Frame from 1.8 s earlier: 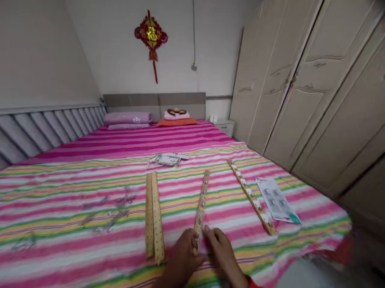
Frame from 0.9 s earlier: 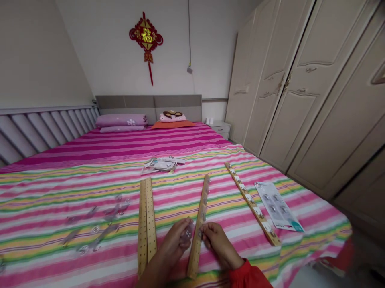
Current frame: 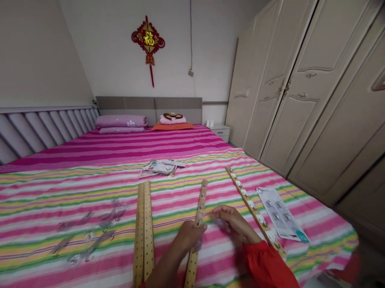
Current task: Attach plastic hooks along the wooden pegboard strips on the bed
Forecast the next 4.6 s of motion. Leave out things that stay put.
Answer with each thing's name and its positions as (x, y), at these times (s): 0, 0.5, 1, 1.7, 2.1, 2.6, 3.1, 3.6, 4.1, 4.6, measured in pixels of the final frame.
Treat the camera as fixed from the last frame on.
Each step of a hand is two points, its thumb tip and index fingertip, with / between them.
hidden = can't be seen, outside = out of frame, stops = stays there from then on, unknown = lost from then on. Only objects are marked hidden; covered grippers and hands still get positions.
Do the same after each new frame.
bunch of clear plastic hooks: (197, 242) (197, 232) (193, 231) (202, 243) (141, 221) (95, 209) (97, 214) hidden hidden hidden
bunch of clear plastic hooks: (219, 221) (201, 203) (206, 208) (215, 199) (170, 214) (120, 226) (120, 224) (121, 223) (119, 228) (122, 223)
left hand: (208, 225)/(198, 234) (204, 220)/(197, 226) (202, 218)/(196, 227) (206, 220)/(204, 239) (144, 222)/(145, 231) (93, 207)/(100, 205) (98, 207)/(99, 215) (89, 215)/(92, 222) (120, 239)/(112, 243) (109, 238)/(112, 242)
right hand: (215, 214)/(214, 213) (193, 205)/(196, 206) (198, 206)/(202, 207) (206, 196)/(210, 198) (162, 205)/(164, 207) (119, 221)/(121, 223) (121, 219)/(122, 221) (121, 217)/(122, 220) (116, 219)/(119, 220) (118, 218)/(123, 223)

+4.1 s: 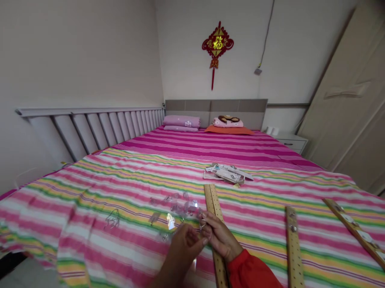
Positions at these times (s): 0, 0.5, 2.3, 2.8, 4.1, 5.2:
clear plastic hook: (293, 226) (293, 226) (293, 226) (292, 224) (302, 227) (210, 241)
left hand: (204, 236)/(195, 236) (189, 228)/(191, 233) (191, 217)/(197, 215) (283, 225)/(286, 229) (306, 219)/(300, 231) (141, 211)/(142, 209)
right hand: (202, 215)/(202, 216) (201, 213)/(203, 220) (195, 256)/(196, 244) (298, 226)/(305, 234) (317, 222)/(314, 237) (213, 253)/(210, 252)

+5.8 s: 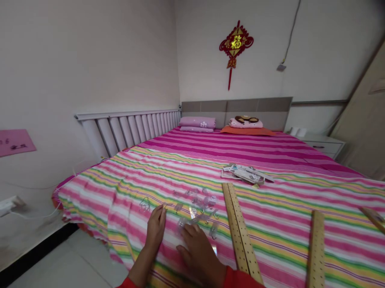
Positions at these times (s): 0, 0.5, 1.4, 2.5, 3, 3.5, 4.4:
wooden pegboard strip: (317, 250) (317, 250) (311, 257) (254, 220) (261, 229) stops
wooden pegboard strip: (376, 220) (376, 220) (376, 220) (376, 220) outside outside (324, 258)
wooden pegboard strip: (242, 228) (242, 228) (242, 226) hidden (248, 221) stops
left hand: (164, 210)/(167, 209) (170, 225)/(167, 218) (252, 265)/(241, 237) unknown
right hand: (180, 247)/(177, 232) (171, 239)/(170, 223) (303, 268)/(314, 261) (268, 258)/(261, 247) outside outside outside

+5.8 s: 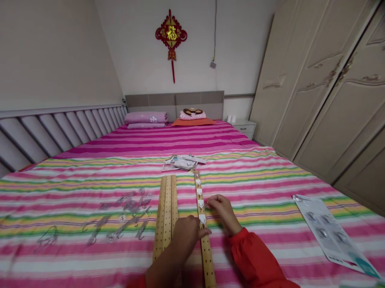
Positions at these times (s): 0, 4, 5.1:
wooden pegboard strip: (202, 218) (197, 190) (197, 190)
left hand: (209, 226)/(196, 228) (140, 175)/(137, 179) (132, 179)/(133, 178)
right hand: (207, 199)/(210, 202) (157, 173)/(153, 175) (153, 184)/(149, 182)

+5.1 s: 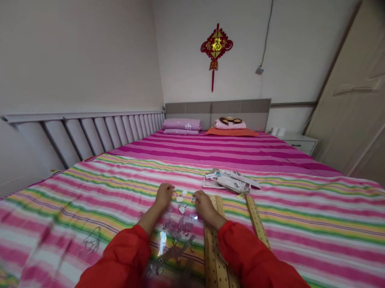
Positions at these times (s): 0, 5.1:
bunch of white plastic hooks: (177, 197) (183, 209)
white plastic hook: (194, 197) (211, 251)

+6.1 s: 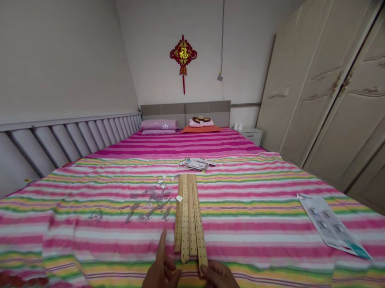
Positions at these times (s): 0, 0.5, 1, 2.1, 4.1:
left hand: (177, 264)/(160, 232) (178, 268)/(164, 237) (184, 271)/(172, 238) (193, 257)/(196, 265) (178, 203)/(180, 197)

